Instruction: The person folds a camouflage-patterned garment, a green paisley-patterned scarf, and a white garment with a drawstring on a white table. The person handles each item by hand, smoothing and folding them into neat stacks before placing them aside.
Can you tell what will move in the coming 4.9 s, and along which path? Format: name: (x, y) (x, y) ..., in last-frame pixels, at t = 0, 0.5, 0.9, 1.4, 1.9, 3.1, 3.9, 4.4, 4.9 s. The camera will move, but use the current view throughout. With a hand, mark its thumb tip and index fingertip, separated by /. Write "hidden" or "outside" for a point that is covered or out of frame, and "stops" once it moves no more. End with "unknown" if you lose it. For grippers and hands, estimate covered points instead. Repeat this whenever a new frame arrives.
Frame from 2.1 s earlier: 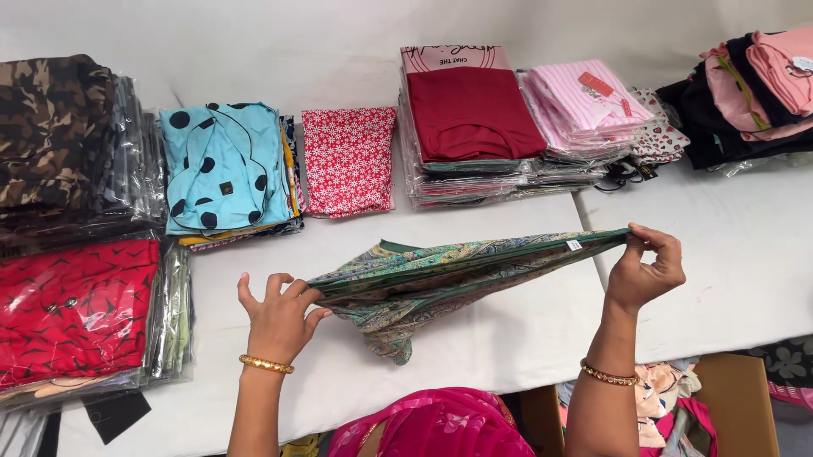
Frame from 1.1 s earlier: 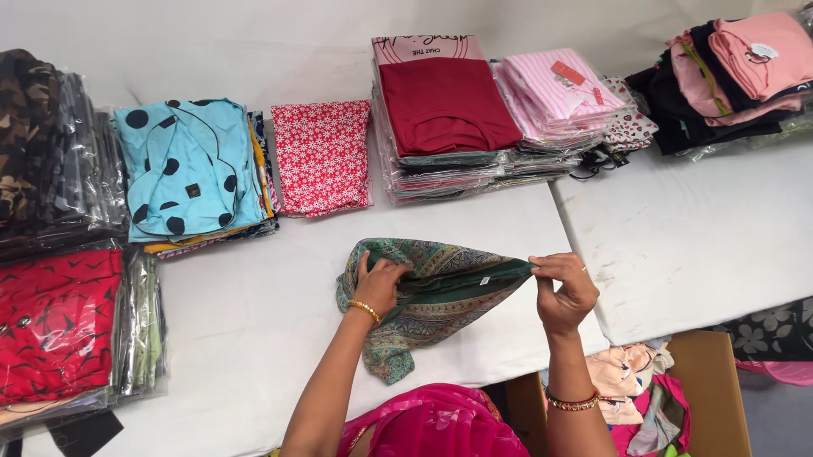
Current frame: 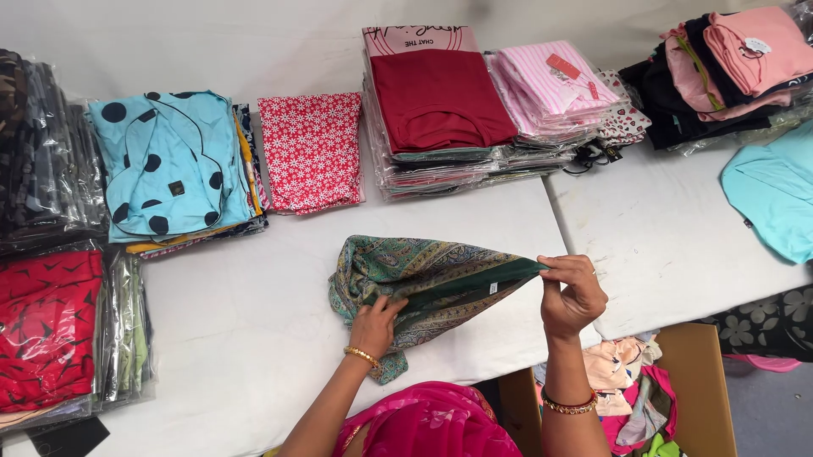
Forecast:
green paisley scarf: (422, 289) (421, 292) (422, 292) (420, 290) (433, 292) (449, 288) (439, 265) (387, 216) (383, 202)
left hand: (391, 318)/(404, 304) (406, 310)/(394, 285) (404, 320)/(402, 314) (392, 307)/(389, 289) (416, 287)/(418, 282) (366, 316)/(366, 308) (304, 276)/(314, 265) (127, 219)/(161, 215) (113, 235)/(147, 227)
right hand: (542, 264)/(544, 272) (540, 267)/(543, 276) (542, 268)/(545, 276) (541, 269)/(544, 278) (551, 281)/(554, 290) (606, 248)/(604, 253) (595, 182)/(602, 177) (592, 117)/(592, 109) (581, 123)/(578, 115)

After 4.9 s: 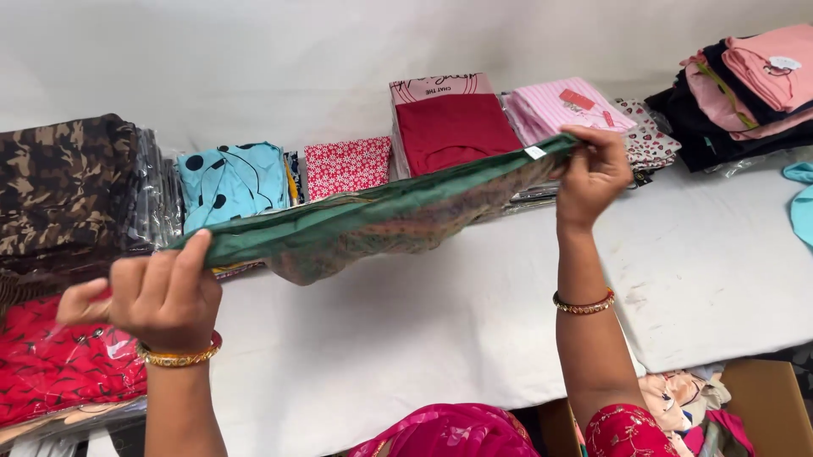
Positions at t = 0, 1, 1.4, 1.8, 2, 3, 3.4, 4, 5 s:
green paisley scarf: (387, 216) (361, 221) (379, 309) (383, 337) (377, 338) (372, 322) (373, 322) (373, 331) (380, 359)
left hand: (185, 241)/(208, 237) (143, 270)/(157, 274) (280, 426)/(277, 411) outside/(297, 449) (301, 418)/(295, 416) (382, 382)/(378, 357) (319, 388)/(300, 365) (288, 302)/(257, 288) (291, 439)/(304, 421)
right hand: (565, 144)/(560, 137) (549, 165)/(548, 158) (517, 336)/(511, 335) (508, 352)/(504, 351) (496, 331)/(493, 329) (412, 359)/(403, 332) (458, 317)/(461, 289) (429, 252)/(424, 233) (498, 325)/(485, 311)

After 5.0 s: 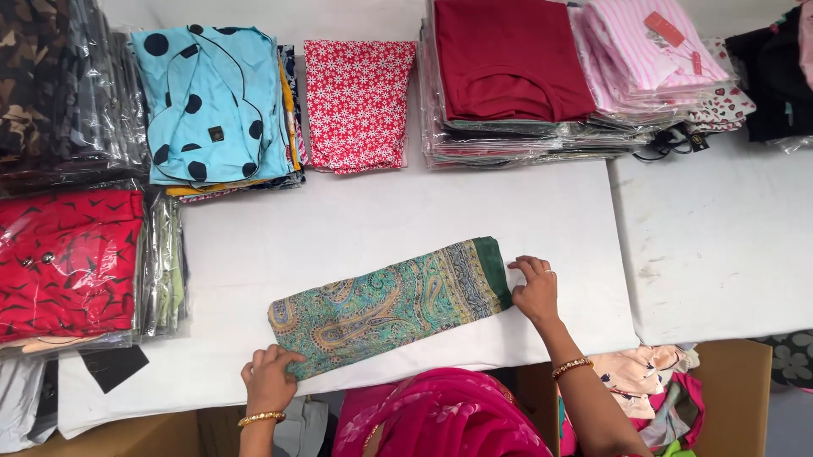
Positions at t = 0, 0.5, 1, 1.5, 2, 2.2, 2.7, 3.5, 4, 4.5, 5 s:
green paisley scarf: (389, 306) (397, 304) (396, 302) (393, 302) (422, 207) (427, 219) (432, 249) (414, 254) (408, 259) (389, 257) (393, 253)
left hand: (290, 373)/(304, 357) (384, 341)/(378, 311) (300, 342)/(262, 346) (312, 340)/(306, 338) (304, 224)/(290, 217) (328, 257)/(310, 248) (364, 271)/(352, 249) (345, 265)/(327, 240) (437, 285)/(440, 276) (400, 263)/(398, 254) (333, 276)/(304, 271)
right hand: (520, 288)/(509, 271) (432, 309)/(428, 280) (488, 287)/(514, 257) (487, 297)/(492, 292) (544, 201)/(556, 192) (534, 234)/(548, 222) (512, 257)/(528, 235) (505, 244)/(532, 217) (493, 253)/(509, 238) (431, 281)/(433, 253) (407, 292)/(411, 259)

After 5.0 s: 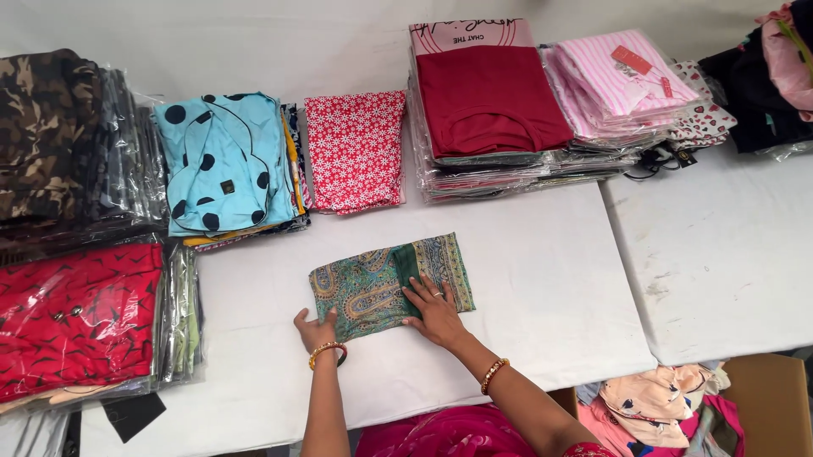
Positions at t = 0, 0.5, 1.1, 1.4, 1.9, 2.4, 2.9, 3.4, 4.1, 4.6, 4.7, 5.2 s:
green paisley scarf: (389, 284) (415, 277) (422, 276) (422, 278) (424, 276) (594, 218) (564, 216) (563, 225) (551, 215) stops
left hand: (333, 312)/(306, 310) (398, 293)/(386, 277) (422, 311)/(412, 288) (418, 332)/(419, 312) (407, 319)/(408, 304) (381, 330)/(382, 319) (395, 338)/(396, 327) (403, 345)/(404, 336) (408, 352)/(409, 340) (417, 348)/(417, 338) (415, 350)/(416, 339) (415, 356)/(415, 342)
right hand: (404, 322)/(405, 289) (439, 294)/(439, 276) (456, 281)/(460, 268) (452, 284)/(469, 265) (446, 290)/(443, 282) (602, 230)/(600, 220) (545, 255)/(546, 228) (531, 203)/(523, 187) (574, 217)/(594, 203) (570, 233)/(579, 234) (577, 231)/(585, 233) (546, 243)/(581, 244)

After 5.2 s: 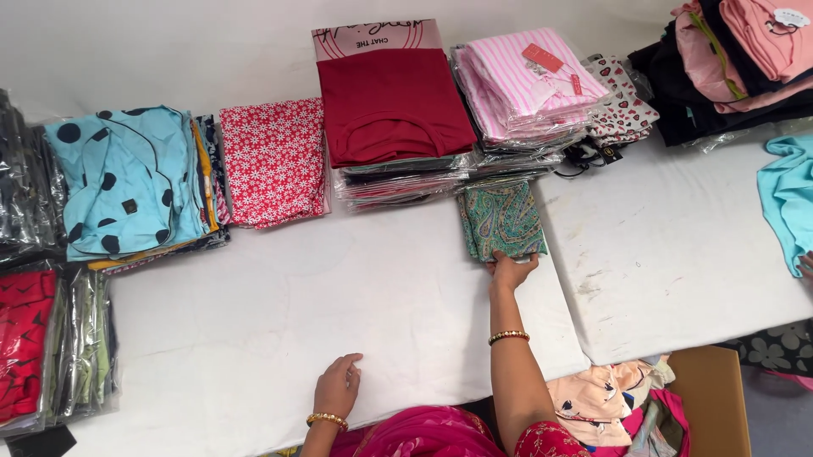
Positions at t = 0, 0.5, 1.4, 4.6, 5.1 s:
green paisley scarf: (502, 221) (499, 216) (503, 212) (486, 239) (486, 239)
white drawstring garment: hidden hidden hidden outside (158, 411)
yellow and green camouflage garment: hidden hidden hidden (318, 359) (390, 315)
left hand: (358, 371)/(359, 357) (342, 384)/(342, 370) (313, 402)/(314, 390) outside (114, 435)/(134, 427)
right hand: (494, 250)/(532, 249) (468, 234)/(479, 218) (451, 213)/(466, 190) (326, 354)/(320, 341) (387, 322)/(386, 296)

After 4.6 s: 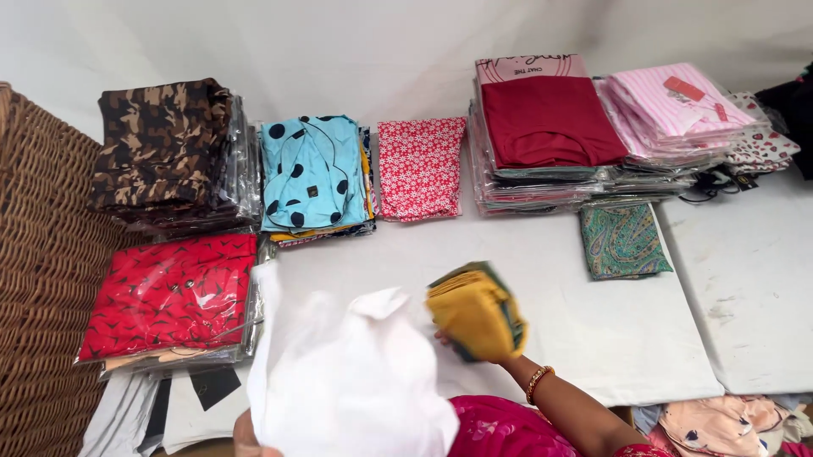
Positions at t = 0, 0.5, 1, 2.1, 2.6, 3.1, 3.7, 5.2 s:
white drawstring garment: (349, 381) (327, 351) (348, 328) (473, 333) (480, 321) (441, 303) (463, 298) (442, 314)
yellow and green camouflage garment: (476, 312) (534, 281) (431, 339) (300, 363) (270, 379) (235, 398) stops
left hand: (278, 437)/(293, 378) (297, 364)/(309, 361) (283, 357)/(290, 340) (310, 378)/(311, 363) (288, 362)/(285, 354) (372, 310)/(377, 305) (421, 346)/(406, 297) (444, 316)/(432, 270)
right hand: (448, 330)/(436, 321) (502, 308)/(501, 283) (440, 350)/(416, 343) (540, 312)/(529, 305) (545, 271)/(547, 259) (435, 367)/(421, 347) (433, 324)/(418, 303) (436, 330)/(460, 257)

